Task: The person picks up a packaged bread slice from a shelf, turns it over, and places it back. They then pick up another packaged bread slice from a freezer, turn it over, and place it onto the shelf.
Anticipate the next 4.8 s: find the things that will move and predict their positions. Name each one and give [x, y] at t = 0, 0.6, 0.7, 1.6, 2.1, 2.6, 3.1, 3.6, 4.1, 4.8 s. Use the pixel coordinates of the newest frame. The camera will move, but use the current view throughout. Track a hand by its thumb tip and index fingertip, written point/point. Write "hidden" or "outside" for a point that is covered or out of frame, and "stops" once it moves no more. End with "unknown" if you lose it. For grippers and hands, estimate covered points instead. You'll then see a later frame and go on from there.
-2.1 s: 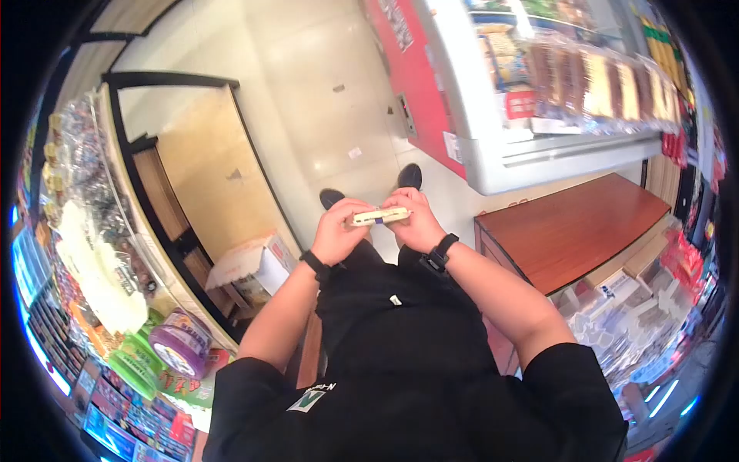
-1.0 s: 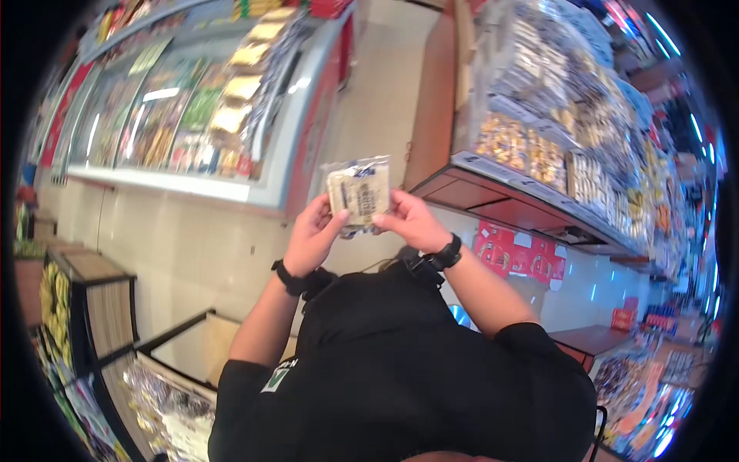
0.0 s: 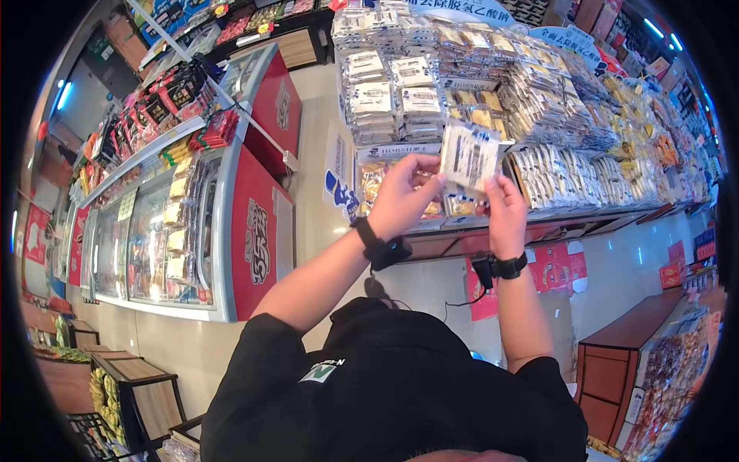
white packaged bread slice: [470, 157] outside outside [423, 13] [420, 18] [417, 20] [417, 20] hidden hidden hidden
left hand: [444, 180]/[438, 167] outside outside [416, 18]/[407, 18] [412, 22]/[398, 18] [408, 57]/[406, 59] [419, 178]/[418, 182] [375, 292]/[367, 285] [326, 372]/[325, 372] [224, 348]/[229, 349]
right hand: [489, 182]/[484, 175] [485, 15]/[485, 17] [473, 8]/[474, 11] [435, 16]/[434, 22] [433, 20]/[435, 31] [518, 67]/[506, 66] [496, 149]/[490, 149] [460, 194]/[454, 185] [338, 291]/[334, 286] [224, 293]/[228, 294]

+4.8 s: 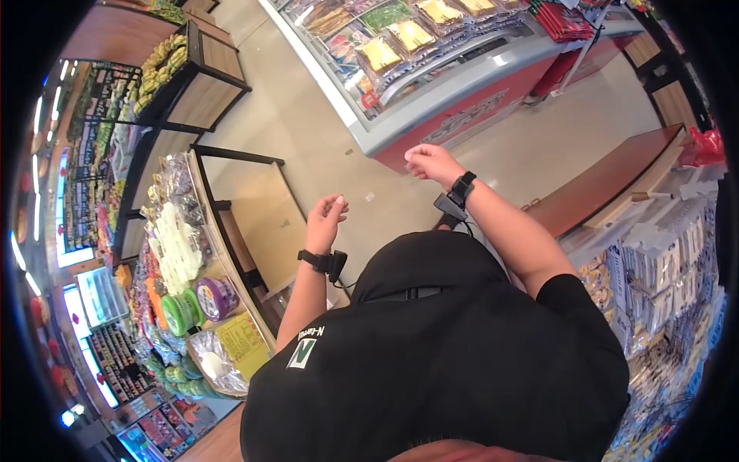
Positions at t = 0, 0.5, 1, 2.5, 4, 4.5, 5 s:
yellow bread slice in clear wrapper: [379, 54] [379, 54] [380, 55] [445, 160] [542, 446] [572, 431] [628, 379]
left hand: [340, 198]/[341, 196] [339, 108]/[340, 108] [360, 47]/[357, 45] [429, 129]/[430, 133] [565, 444]/[563, 439] [588, 428]/[591, 422] [638, 374]/[640, 367]
right hand: [407, 157]/[407, 158] [427, 111]/[426, 119] [398, 73]/[396, 83] [457, 202]/[455, 202] [516, 448]/[523, 445] [549, 436]/[551, 432] [614, 389]/[611, 387]

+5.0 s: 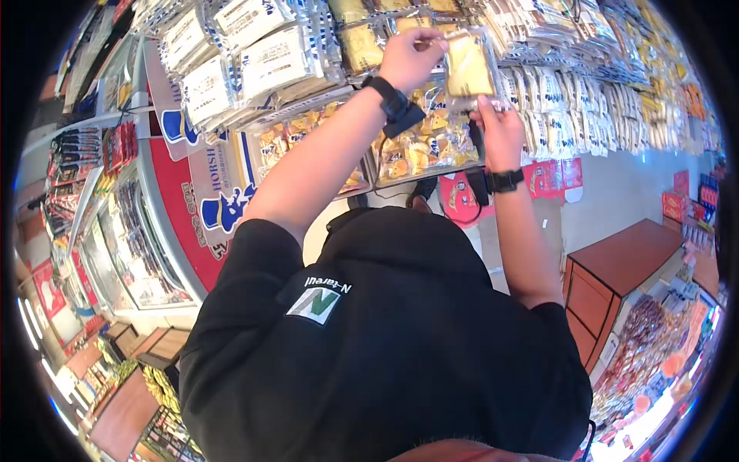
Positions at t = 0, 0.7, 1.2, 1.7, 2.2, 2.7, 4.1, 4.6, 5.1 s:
yellow bread slice in clear wrapper: [469, 66] [455, 27] [462, 34] [462, 36] [454, 33] stops
left hand: [450, 49]/[443, 42] [464, 30]/outside [477, 51]/[466, 15] [471, 50]/[470, 16] [450, 153]/[445, 138] [334, 289]/[331, 277] [230, 367]/[232, 361] [188, 340]/[190, 334] [155, 306]/[157, 306]
right hand: [480, 101]/[481, 103] [468, 55]/[473, 61] [471, 84]/[487, 59] [462, 82]/[481, 53] [494, 155]/[488, 139] [406, 235]/[399, 223] [231, 321]/[229, 316] [201, 293]/[203, 287] [172, 296]/[176, 292]

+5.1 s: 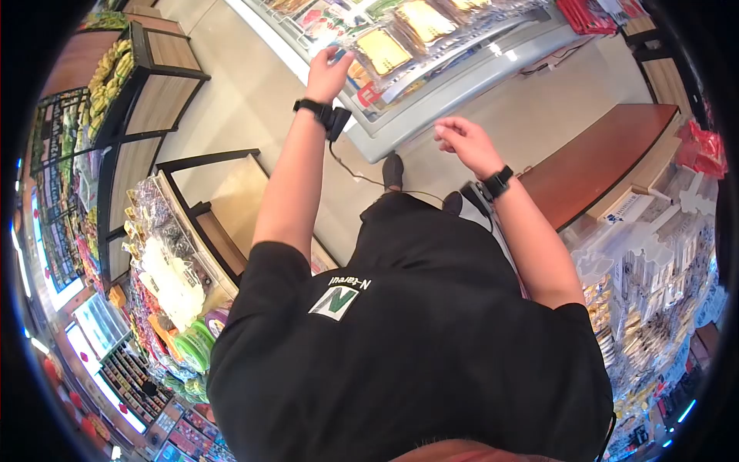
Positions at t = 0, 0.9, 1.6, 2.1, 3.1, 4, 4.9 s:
yellow bread slice in clear wrapper: [382, 51] [374, 73] [473, 211] [510, 351] [545, 395] [609, 357] [654, 302]
left hand: [352, 53]/[336, 50] [339, 57]/[346, 60] [451, 172]/[448, 183] [525, 326]/[519, 321] [568, 389]/[564, 386] [614, 357]/[621, 347] [647, 313]/[657, 301]
right hand: [440, 128]/[436, 126] [397, 94]/[397, 98] [491, 249]/[488, 233] [495, 372]/[496, 366] [529, 403]/[534, 396] [600, 369]/[604, 362] [651, 311]/[651, 301]

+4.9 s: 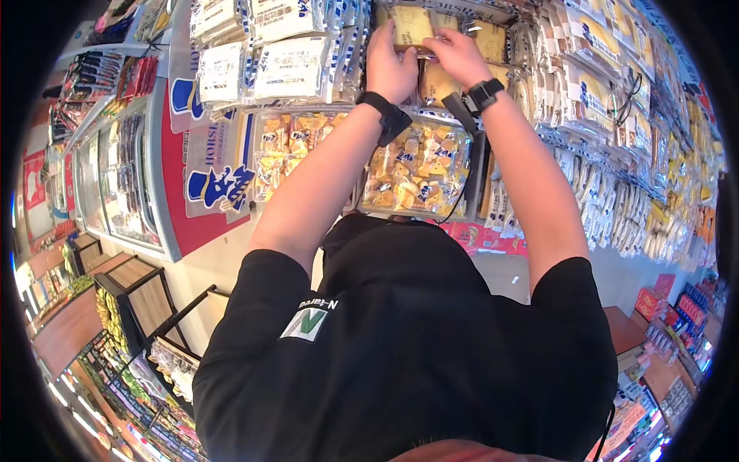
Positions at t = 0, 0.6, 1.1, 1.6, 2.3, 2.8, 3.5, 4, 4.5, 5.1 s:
yellow bread slice in clear wrapper: [411, 27] [398, 17] [386, 18] [394, 29] stops
left hand: [415, 49]/[393, 24] [404, 44]/[392, 20] [423, 87]/[403, 51] [393, 162]/[393, 142] [251, 274]/[254, 263] [229, 324]/[230, 318] [200, 332]/[203, 328] [155, 290]/[158, 286] [129, 255]/[132, 251] [129, 229]/[134, 227]
right hand: [426, 38]/[430, 30] [409, 45]/[404, 18] [380, 35]/[378, 9] [416, 57]/[425, 19] [300, 282]/[292, 266] [227, 313]/[222, 302] [180, 283]/[180, 275] [158, 252]/[160, 245] [153, 239]/[158, 234] [144, 232]/[150, 233]

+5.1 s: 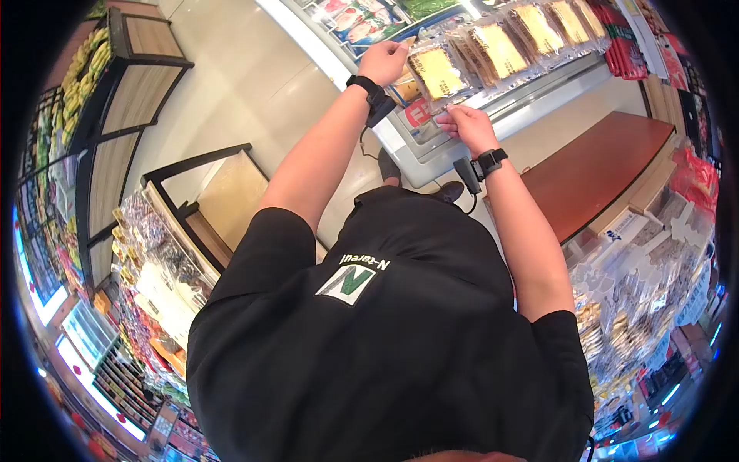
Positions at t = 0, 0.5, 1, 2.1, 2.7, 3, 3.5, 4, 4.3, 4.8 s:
yellow bread slice in clear wrapper: [436, 72] [424, 81] [497, 181] [556, 375] [572, 376] [582, 374] [602, 355] [626, 339] [637, 324] [639, 310]
left hand: [407, 45]/[402, 49] [384, 62]/[388, 68] [475, 153]/[479, 145] [572, 369]/[565, 367] [588, 364]/[580, 364] [597, 363]/[590, 362] [611, 346]/[608, 339] [620, 346]/[627, 332] [629, 324]/[638, 313] [631, 314]/[640, 304]
right hand: [448, 107]/[441, 112] [444, 112]/[441, 121] [502, 214]/[504, 210] [537, 377]/[540, 370] [552, 381]/[550, 378] [568, 389]/[571, 380] [593, 359]/[596, 352] [618, 341]/[621, 337] [632, 329]/[637, 325] [635, 312]/[639, 306]

